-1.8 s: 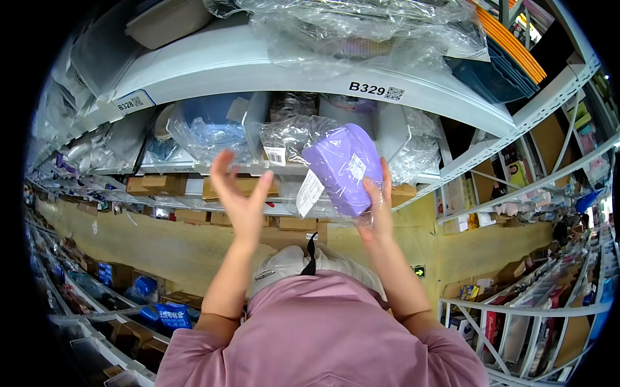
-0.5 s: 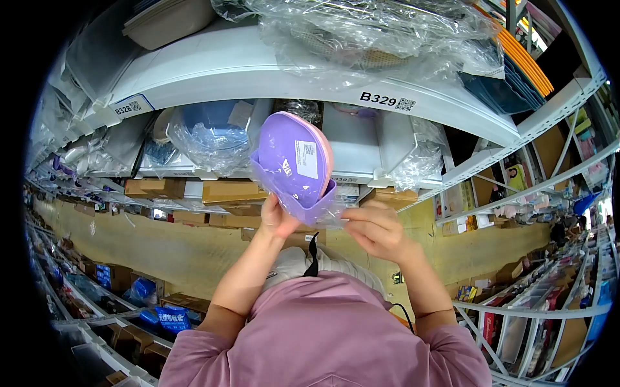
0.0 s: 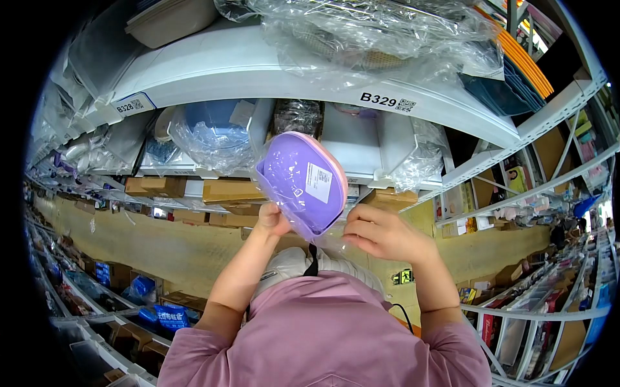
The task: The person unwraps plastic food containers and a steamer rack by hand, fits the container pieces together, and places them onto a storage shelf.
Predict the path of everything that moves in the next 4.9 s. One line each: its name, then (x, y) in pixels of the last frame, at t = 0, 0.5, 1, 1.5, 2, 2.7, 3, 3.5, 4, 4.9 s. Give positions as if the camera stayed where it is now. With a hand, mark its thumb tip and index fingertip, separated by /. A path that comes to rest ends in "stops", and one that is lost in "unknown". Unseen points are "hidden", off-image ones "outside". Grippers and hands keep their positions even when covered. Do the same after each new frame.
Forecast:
bagged purple and pink dish set: (301, 184) (309, 179) (310, 190) (332, 182) (350, 156) (354, 141) (355, 145) (363, 151) (367, 165) (359, 155)
left hand: (276, 207)/(297, 181) (286, 209)/(303, 183) (299, 204)/(301, 183) (299, 186)/(278, 167) (329, 149)/(332, 126) (326, 127)/(332, 119) (327, 121)/(331, 108) (342, 143)/(357, 131) (354, 187)/(366, 166) (355, 184)/(364, 151)
right hand: (351, 241)/(353, 234) (364, 195)/(359, 171) (333, 208)/(345, 174) (354, 201)/(354, 186) (380, 169)/(381, 158) (384, 150)/(382, 131) (399, 152)/(395, 138) (397, 135)/(394, 136) (395, 144)/(395, 140) (388, 185)/(400, 183)

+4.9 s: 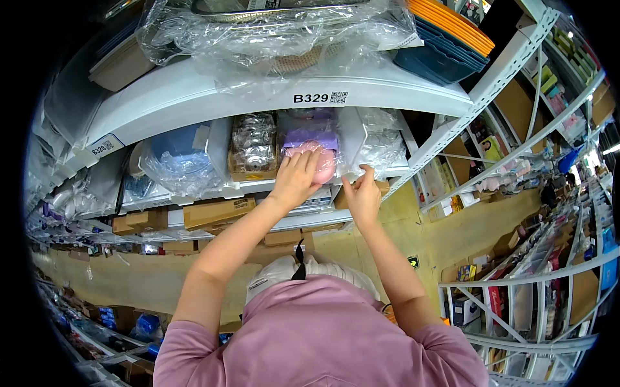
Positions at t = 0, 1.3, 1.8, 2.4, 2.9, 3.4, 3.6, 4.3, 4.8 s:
bagged purple and pink dish set: (315, 155) (308, 162) (307, 163) (312, 169) (315, 169) (313, 165) (312, 165) (311, 174) (316, 176)
left hand: (317, 184)/(318, 150) (282, 194)/(267, 190) (300, 200)/(294, 204) (310, 210)/(306, 210) (314, 215)/(310, 212) (299, 198)/(298, 199) (309, 176)/(312, 174) (307, 198)/(307, 189) (298, 199)/(296, 190)
right hand: (349, 179)/(361, 173) (316, 181)/(313, 177) (325, 178)/(324, 174) (329, 195)/(335, 193) (329, 185)/(333, 185) (332, 179)/(337, 176) (327, 179)/(337, 175) (348, 178)/(353, 175) (350, 194)/(356, 190)

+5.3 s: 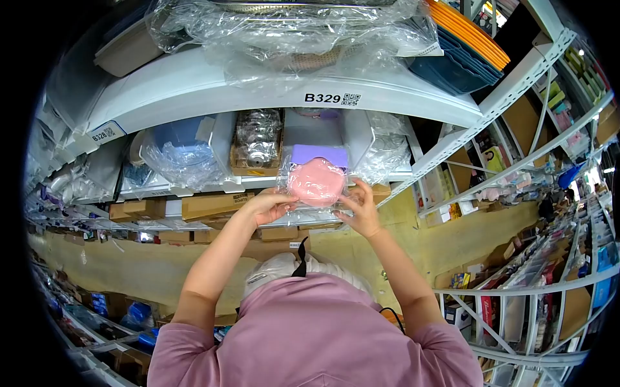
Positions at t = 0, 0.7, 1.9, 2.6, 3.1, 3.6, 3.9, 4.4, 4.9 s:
bagged purple and pink dish set: (318, 175) (317, 175) (317, 176) (322, 172) (320, 171) (309, 194) (299, 193) (293, 212) (259, 222)
bagged purple dish set with teal rim: (316, 113) (316, 113) (316, 113) (316, 113) (316, 113) (316, 113) (316, 113) (316, 113) (305, 107)
left hand: (295, 197)/(294, 194) (285, 213)/(289, 207) (276, 190)/(270, 186) (284, 184)/(285, 186) (265, 162)/(261, 162) (287, 162)/(288, 161) (272, 161)/(273, 163) (260, 192)/(264, 192) (223, 215)/(228, 212)
right hand: (340, 209)/(342, 191) (342, 205)/(338, 196) (357, 188)/(360, 187) (348, 196)/(356, 177) (351, 163)/(343, 147) (337, 166)/(334, 159) (351, 170)/(349, 167) (338, 171)/(335, 169) (311, 111)/(310, 98)

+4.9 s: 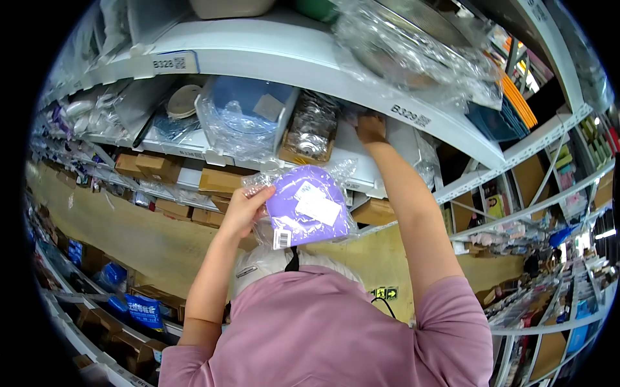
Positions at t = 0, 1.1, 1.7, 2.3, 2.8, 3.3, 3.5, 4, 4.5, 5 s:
bagged purple and pink dish set: (306, 206) (281, 206) (286, 216) (296, 211) (300, 210) (303, 212) (312, 210) (362, 166) (372, 157) (370, 154)
bagged purple dish set with teal rim: (354, 117) (358, 158) (366, 160) (360, 151) (358, 154) (359, 128) (360, 128) (370, 121) stops
left hand: (272, 190)/(275, 190) (249, 189)/(251, 188) (253, 198)/(256, 196) (263, 195)/(266, 193) (267, 194)/(268, 192) (270, 196)/(273, 194) (281, 195)/(283, 193) (346, 144)/(348, 140) (357, 138)/(360, 129) (355, 138)/(357, 128)
right hand: (359, 122)/(361, 110) (354, 138)/(349, 125) (373, 132)/(358, 125) (386, 152)/(392, 133) (367, 157)/(359, 125) (366, 118)/(369, 97) (367, 120)/(370, 98) (385, 200)/(398, 171) (365, 197)/(372, 176) (372, 182)/(397, 165)

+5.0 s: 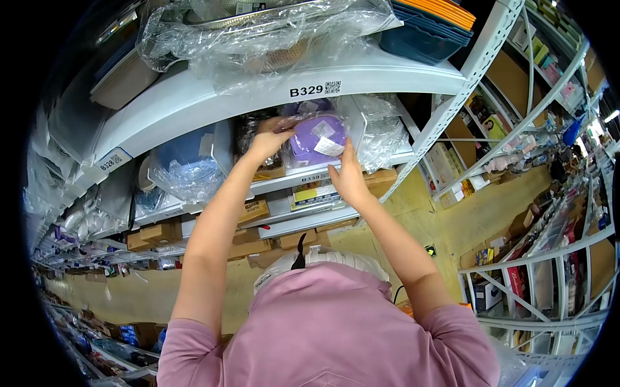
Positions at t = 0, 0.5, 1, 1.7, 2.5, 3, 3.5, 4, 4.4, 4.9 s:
left hand: (295, 133)/(294, 122) (280, 122)/(276, 112) (273, 123)/(273, 115) (294, 138)/(283, 119) (297, 136)/(294, 117) (293, 130)/(288, 117) (291, 137)/(283, 117) (302, 161)/(293, 113) (303, 161)/(292, 113) (324, 173)/(318, 162)
right hand: (333, 165)/(349, 138) (332, 166)/(350, 139) (350, 121)/(343, 108) (336, 122)/(333, 119) (335, 128)/(332, 127) (324, 129)/(322, 105) (324, 148)/(320, 125) (324, 178)/(318, 156) (326, 180)/(316, 159) (400, 123)/(409, 110)

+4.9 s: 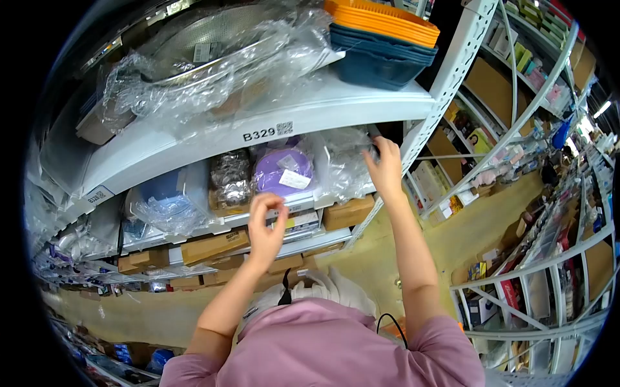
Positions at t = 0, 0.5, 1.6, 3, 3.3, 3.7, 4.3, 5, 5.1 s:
bagged round metal steamer rack: (347, 164) (365, 155) (377, 210) (371, 238) (367, 237) (367, 238) (366, 241) (377, 235) (379, 235)
bagged round metal steamer rack: hidden hidden (342, 148) (342, 148) (342, 148) (344, 155) (355, 166) (387, 214) (397, 213)
left hand: (286, 211)/(280, 201) (340, 187)/(350, 186) (360, 231)/(360, 229) (348, 249)/(346, 243) (344, 247)/(342, 243) unknown
right hand: (367, 153)/(376, 139) (374, 169)/(372, 164) (393, 213)/(386, 204) (365, 168)/(349, 160) (369, 166)/(359, 163) (363, 146)/(367, 139) (376, 165)/(377, 155) (416, 214)/(408, 204) (419, 211)/(408, 206)

